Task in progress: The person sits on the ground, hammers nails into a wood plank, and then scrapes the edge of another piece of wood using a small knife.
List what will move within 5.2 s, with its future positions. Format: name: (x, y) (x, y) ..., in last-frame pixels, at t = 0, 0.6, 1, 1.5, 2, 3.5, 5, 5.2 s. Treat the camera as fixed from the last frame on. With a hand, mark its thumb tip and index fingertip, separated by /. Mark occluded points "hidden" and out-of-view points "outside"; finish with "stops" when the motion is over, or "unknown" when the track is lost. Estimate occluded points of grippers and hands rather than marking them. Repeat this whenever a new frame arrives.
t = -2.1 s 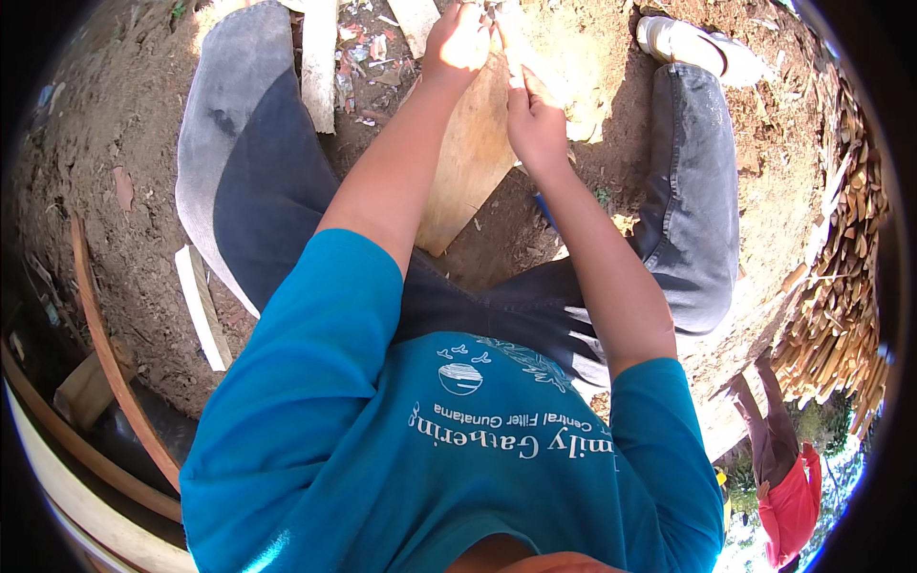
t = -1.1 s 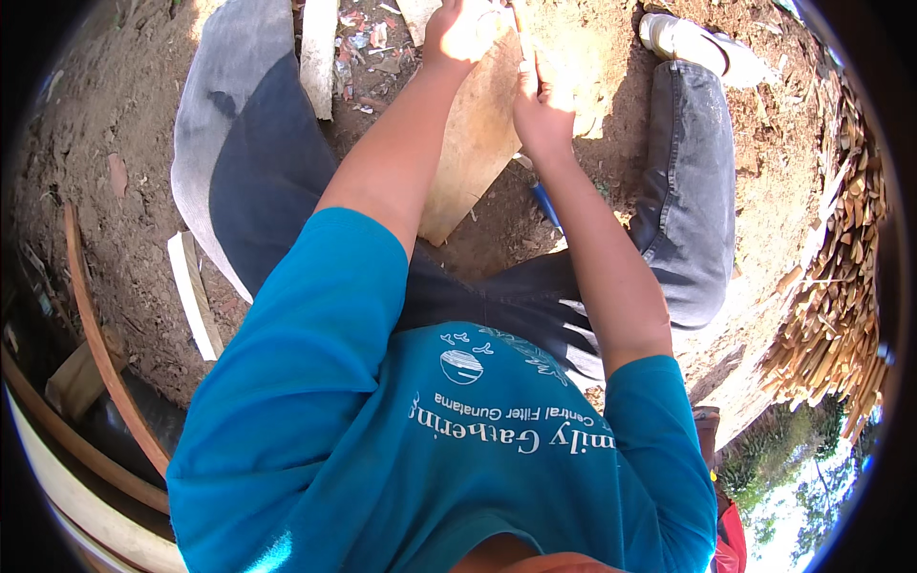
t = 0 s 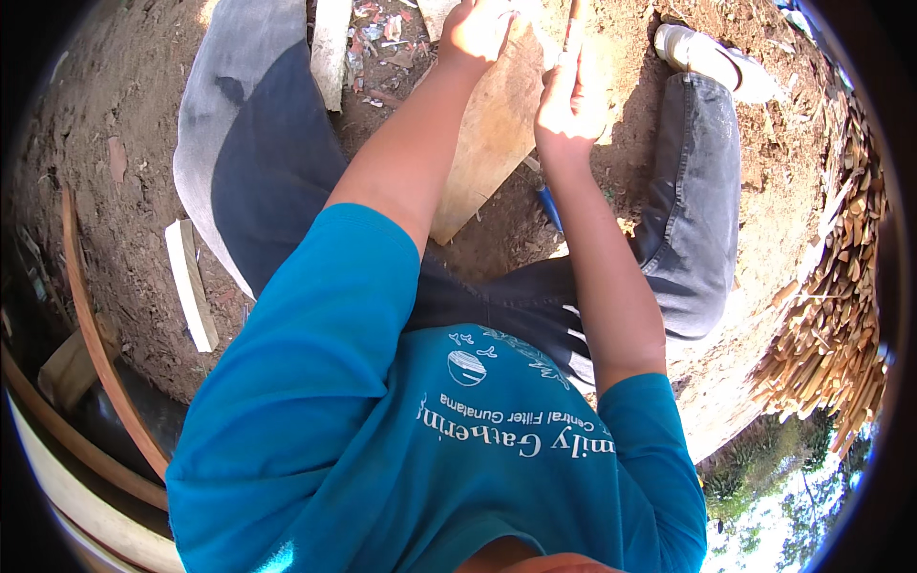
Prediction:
small wooden-handled hammer: (573, 32) (566, 32) (551, 41) (572, 36) (589, 25) (564, 34) (550, 12) outside
wide flat wooden board: (494, 126) (494, 126) (493, 151) (492, 142) (480, 138) (477, 139) (466, 128) (462, 126)
left hand: outside (494, 9)/(500, 3) (494, 102)/(444, 52) (492, 101)/(442, 53) (492, 97)/(444, 53) (494, 97)/(443, 75) (475, 80)/(439, 53) (462, 74)/(417, 47)
right hand: (540, 61)/(551, 42) (554, 62)/(555, 40) (547, 60)/(551, 39) (563, 65)/(570, 35) (567, 50)/(575, 24) (559, 65)/(559, 37) (549, 48)/(556, 18) (572, 41)/(588, 5)

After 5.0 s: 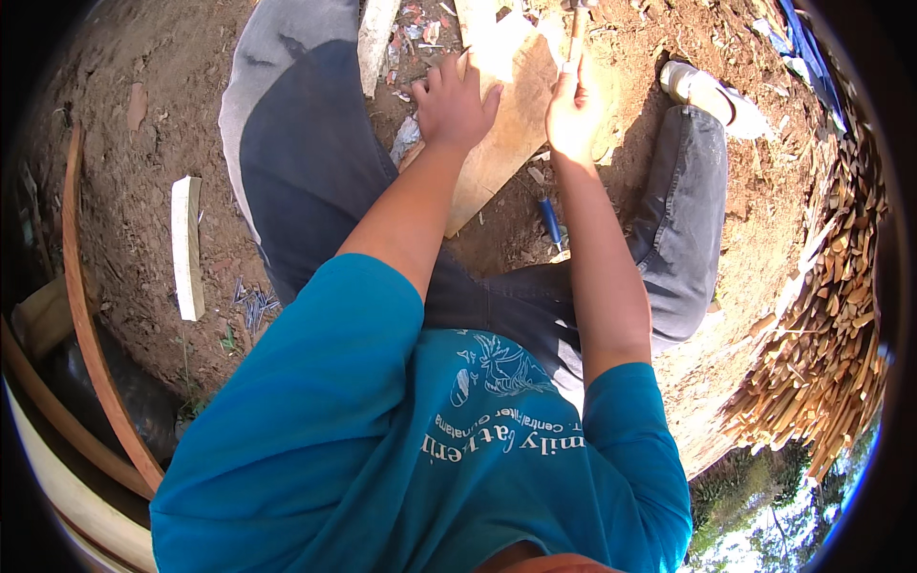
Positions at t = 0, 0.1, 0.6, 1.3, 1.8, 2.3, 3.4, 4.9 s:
small wooden-handled hammer: (577, 40) (631, 35) (569, 43) (576, 33) (603, 31) (577, 37) (614, 27) (655, 18)
left hand: (498, 92)/(470, 62) (487, 85)/(452, 53) stops
right hand: (572, 71)/(582, 46) (594, 67)/(612, 38) (561, 68)/(575, 47) (560, 60)/(577, 37) (574, 61)/(594, 33) (565, 63)/(576, 43) (574, 64)/(599, 37) (641, 27)/(658, 26)

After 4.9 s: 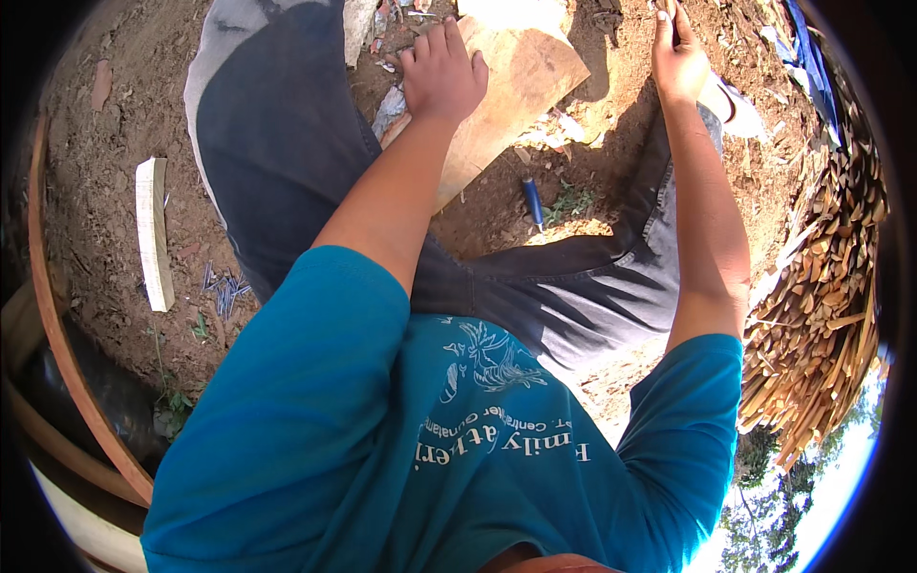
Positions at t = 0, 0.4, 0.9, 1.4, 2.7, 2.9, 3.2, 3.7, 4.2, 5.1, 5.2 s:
small wooden-handled hammer: (665, 9) (568, 40) (576, 19) outside (558, 79) (550, 13) (547, 19) (546, 65) outside (563, 24) (611, 28)
right hand: (649, 15)/(666, 16) (591, 56)/(601, 38) (592, 29)/(622, 29) outside (582, 92)/(605, 85) (572, 35)/(591, 33) (573, 34)/(596, 31) (570, 58)/(589, 53) (571, 30)/(592, 30) (544, 48)/(546, 43) (556, 53)/(549, 48)

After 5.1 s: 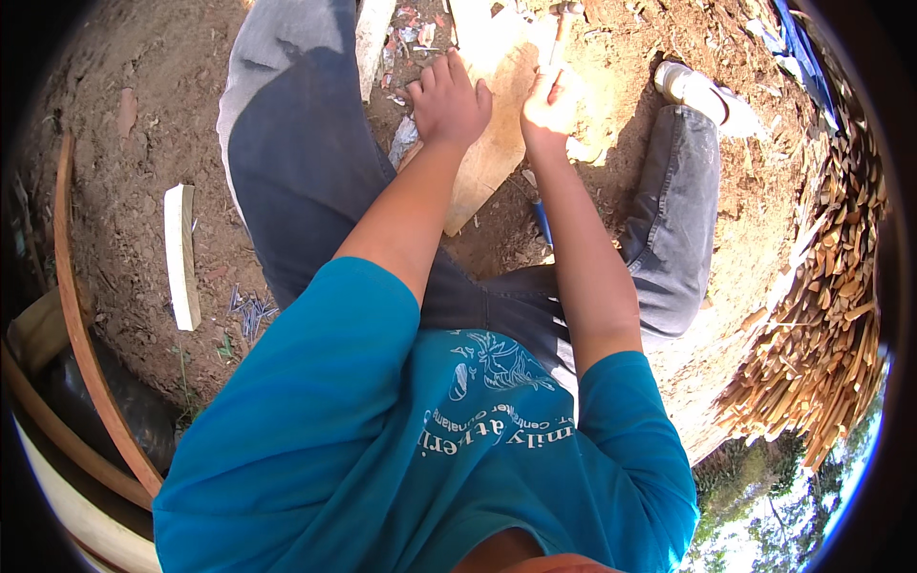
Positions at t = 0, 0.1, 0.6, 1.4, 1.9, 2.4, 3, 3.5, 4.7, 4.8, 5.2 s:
small wooden-handled hammer: (559, 49) (603, 47) (544, 44) (637, 51) (545, 52) (633, 58) (597, 42) (534, 46) (680, 377) (656, 367) (658, 340)
wide flat wooden board: (493, 122) (494, 123) (495, 123) (496, 122) (497, 121) (498, 118) (497, 113) (495, 120) (504, 88) (537, 99) (697, 90)
left hand: (480, 84)/(450, 53) (478, 85)/(448, 54) (484, 87)/(456, 57) (482, 88)/(453, 57) (488, 87)/(463, 68) (483, 85)/(455, 64) (486, 85)/(455, 55) (490, 90)/(461, 60) outside/(556, 33) outside/(611, 40) unknown
right hand: (543, 73)/(546, 68) (555, 77)/(548, 73) (546, 66)/(550, 67) (572, 68)/(561, 71) (546, 73)/(548, 81) (570, 69)/(568, 70) (558, 65)/(559, 65) (535, 74)/(538, 79) (693, 359)/(679, 362) (660, 349)/(649, 354) (650, 320)/(639, 331)

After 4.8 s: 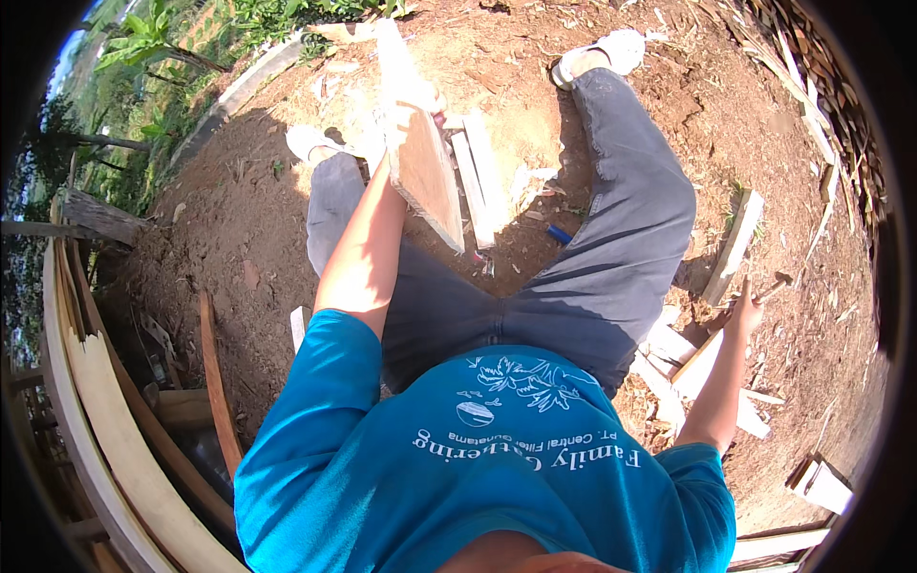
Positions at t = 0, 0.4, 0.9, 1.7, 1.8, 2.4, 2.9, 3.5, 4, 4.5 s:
small wooden-handled hammer: (759, 297) (747, 274) (751, 225) (638, 68) (605, 81) (521, 145) (510, 144) (517, 126) (498, 128) (496, 114)
wide flat wooden board: (423, 155) (404, 95) (408, 154) (304, 141) (302, 151) (292, 234) (291, 254) (293, 231) (367, 190) (383, 174)
thick pale wooden batten: (735, 246) (735, 246) (731, 244) (585, 84) (561, 99) (502, 164) (493, 162) (484, 140) (487, 144) (497, 136)
left hand: (402, 90)/(423, 105) (400, 16)/(403, 43) outside/(425, 8) (273, 30)/(295, 48) (275, 47)/(296, 62) (253, 168)/(273, 184) (254, 201)/(269, 208) (255, 157)/(271, 171) (370, 111)/(366, 133) (399, 100)/(387, 127)
right hand: (747, 276)/(747, 293) (723, 261)/(726, 282) (724, 228)/(735, 235) (599, 62)/(600, 42) (566, 80)/(571, 61) (500, 156)/(505, 154) (496, 151)/(498, 154) (498, 146)/(493, 131) (499, 177)/(506, 156) (492, 170)/(505, 146)

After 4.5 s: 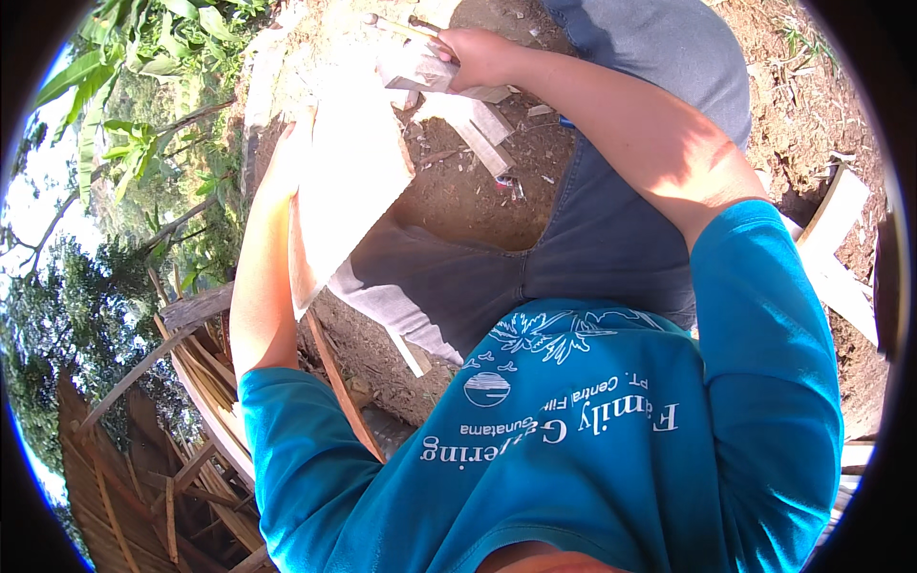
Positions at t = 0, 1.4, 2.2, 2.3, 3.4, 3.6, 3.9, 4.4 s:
small wooden-handled hammer: (410, 34) (414, 32) (456, 6) (450, 0) (397, 28) (388, 24) (380, 40) (380, 28)
wide flat wooden board: (348, 172) (364, 166) (419, 149) (418, 147) (398, 168) (387, 172) (372, 180) (375, 179)
thick pale wooden batten: (415, 67) (427, 63) (459, 39) (457, 36) (432, 57) (412, 62) hidden hidden
left hand: (302, 108)/(324, 125) (311, 97)/(316, 109) (364, 82)/(364, 107) (364, 84)/(363, 110) (340, 96)/(343, 135) (329, 101)/(333, 137) (315, 118)/(317, 142) (316, 112)/(316, 150)
right hand: (451, 92)/(448, 57) (452, 88)/(449, 55) (466, 74)/(469, 34) (462, 75)/(467, 38) (445, 81)/(445, 52) (424, 73)/(430, 46) (421, 92)/(414, 59) (414, 85)/(416, 55)

